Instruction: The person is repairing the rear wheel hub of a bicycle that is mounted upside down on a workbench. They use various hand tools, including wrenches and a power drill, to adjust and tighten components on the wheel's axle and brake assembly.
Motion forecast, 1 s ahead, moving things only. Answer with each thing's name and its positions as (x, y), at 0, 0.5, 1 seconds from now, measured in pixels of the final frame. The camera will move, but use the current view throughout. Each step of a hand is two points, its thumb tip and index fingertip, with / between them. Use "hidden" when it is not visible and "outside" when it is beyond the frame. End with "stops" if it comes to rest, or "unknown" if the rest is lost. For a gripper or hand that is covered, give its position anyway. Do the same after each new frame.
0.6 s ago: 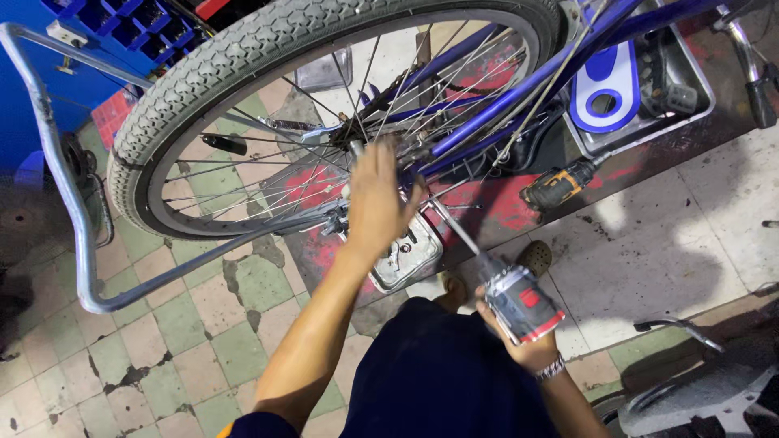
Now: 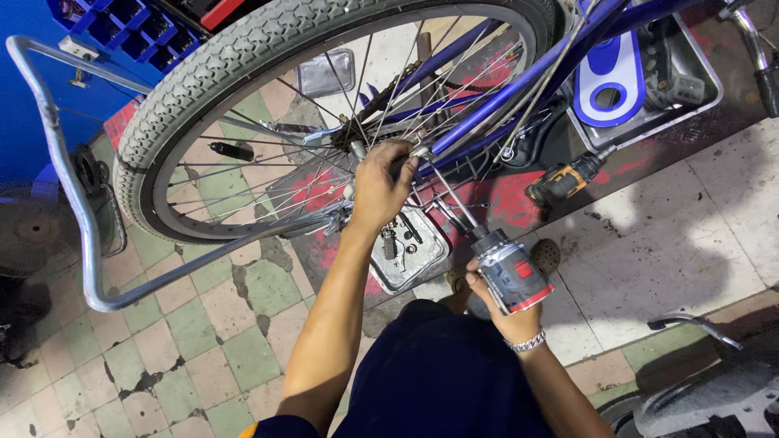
gray and red cordless impact driver: (510, 273) (485, 288) (489, 286)
right hand: (469, 277)/(476, 265) (446, 281)/(453, 270) (444, 284)/(453, 256)

